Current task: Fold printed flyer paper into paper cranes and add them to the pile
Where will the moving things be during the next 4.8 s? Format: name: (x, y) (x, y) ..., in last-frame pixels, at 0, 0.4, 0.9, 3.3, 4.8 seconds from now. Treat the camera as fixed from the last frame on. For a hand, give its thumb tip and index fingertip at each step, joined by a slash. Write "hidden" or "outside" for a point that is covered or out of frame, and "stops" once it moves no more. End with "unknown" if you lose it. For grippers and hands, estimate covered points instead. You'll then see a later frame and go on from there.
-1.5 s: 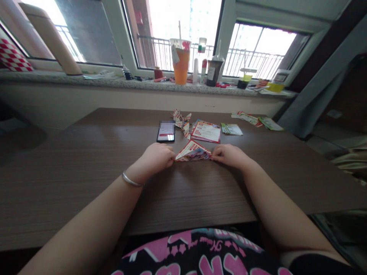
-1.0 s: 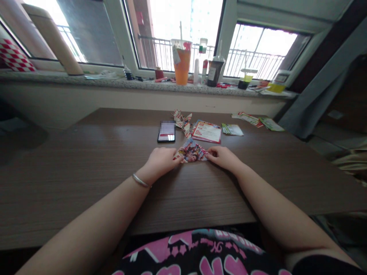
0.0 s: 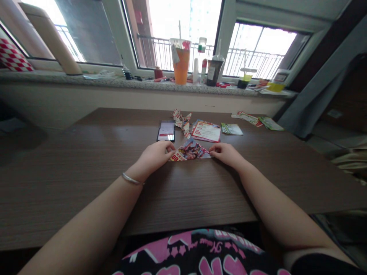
printed flyer sheet with red border: (192, 151) (191, 152) (194, 159) (193, 157) (190, 157)
left hand: (175, 153)/(173, 153) (182, 160)/(184, 161) (184, 169)/(186, 168) (187, 175)/(194, 171) (183, 169)/(183, 160)
right hand: (211, 153)/(208, 154) (209, 158)/(207, 159) (210, 158)/(208, 159) (205, 157)/(199, 154) (206, 157)/(198, 148)

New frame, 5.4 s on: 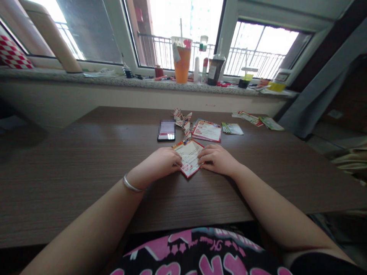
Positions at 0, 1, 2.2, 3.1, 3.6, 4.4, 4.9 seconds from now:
left hand: (182, 167)/(180, 170) (186, 174)/(188, 168) (187, 163)/(178, 169) (182, 159)/(177, 161) (180, 159)/(176, 161) (179, 160)/(176, 161) (182, 162)/(185, 164)

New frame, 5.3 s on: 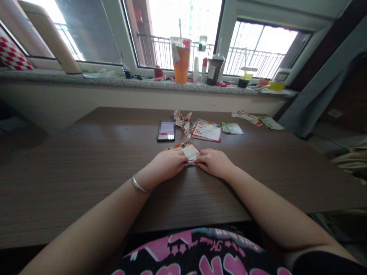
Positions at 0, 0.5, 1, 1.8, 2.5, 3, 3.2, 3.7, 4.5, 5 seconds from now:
left hand: (186, 163)/(186, 164) (187, 166)/(190, 165) (186, 170)/(194, 166) (187, 170)/(192, 169) (187, 171)/(193, 168) (187, 170)/(192, 169) (187, 170)/(191, 168) (187, 170)/(191, 168) (186, 170)/(191, 169) (191, 168)/(198, 167)
right hand: (197, 164)/(196, 164) (199, 163)/(200, 164) (199, 163)/(199, 164) (199, 163)/(195, 163) (200, 165)/(198, 165) (199, 166)/(193, 166) (201, 165)/(195, 166) (205, 162)/(204, 166) (213, 159)/(211, 164) (203, 162)/(199, 162)

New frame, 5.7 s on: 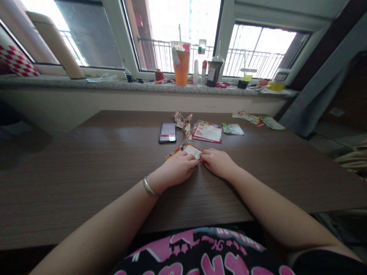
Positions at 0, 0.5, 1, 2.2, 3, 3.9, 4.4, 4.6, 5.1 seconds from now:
left hand: (192, 169)/(196, 168) (188, 172)/(191, 172) (183, 174)/(187, 176) (189, 168)/(192, 169) (183, 173)/(186, 177) (190, 170)/(190, 168) (190, 168)/(191, 162) (190, 168)/(191, 162) (192, 167)/(192, 158)

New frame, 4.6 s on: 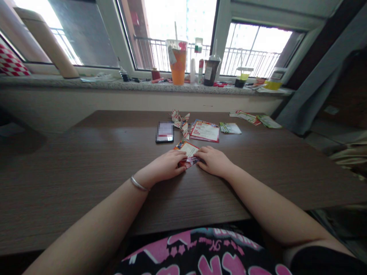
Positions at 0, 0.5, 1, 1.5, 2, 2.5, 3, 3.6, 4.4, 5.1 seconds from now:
printed flyer sheet with red border: (189, 155) (189, 154) (190, 154) (191, 159) (190, 161) (188, 160) (189, 163) (189, 164) (190, 159) (189, 158)
left hand: (187, 168)/(188, 161) (189, 167)/(189, 158) (190, 166)/(191, 159) (189, 170)/(191, 160) (185, 172)/(189, 159) (178, 169)/(181, 163) (180, 174)/(183, 167) (179, 171)/(186, 165) (182, 169)/(186, 163) (183, 167)/(181, 170)
right hand: (197, 163)/(194, 157) (199, 161)/(197, 158) (199, 162)/(201, 163) (198, 168)/(198, 163) (196, 172)/(195, 162) (199, 163)/(198, 161) (199, 169)/(197, 158) (201, 175)/(194, 165) (204, 159)/(199, 164) (197, 174)/(193, 167)

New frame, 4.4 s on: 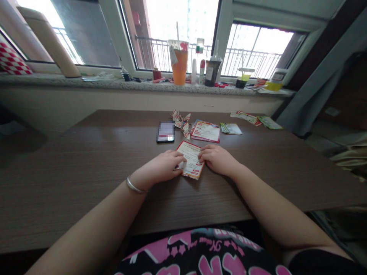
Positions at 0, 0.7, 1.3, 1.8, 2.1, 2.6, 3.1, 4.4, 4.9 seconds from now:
left hand: (182, 169)/(186, 163) (184, 168)/(181, 171) (189, 165)/(187, 171) (188, 175)/(189, 171) (188, 178)/(191, 171) (190, 178)/(193, 169) (190, 176)/(195, 167) (191, 175)/(196, 164) (190, 177)/(192, 167)
right hand: (204, 159)/(199, 164) (197, 175)/(193, 167) (198, 171)/(198, 170) (199, 164)/(199, 162) (200, 158)/(201, 156) (200, 156)/(204, 154) (203, 152)/(201, 152) (200, 158)/(204, 159) (200, 160)/(204, 161)

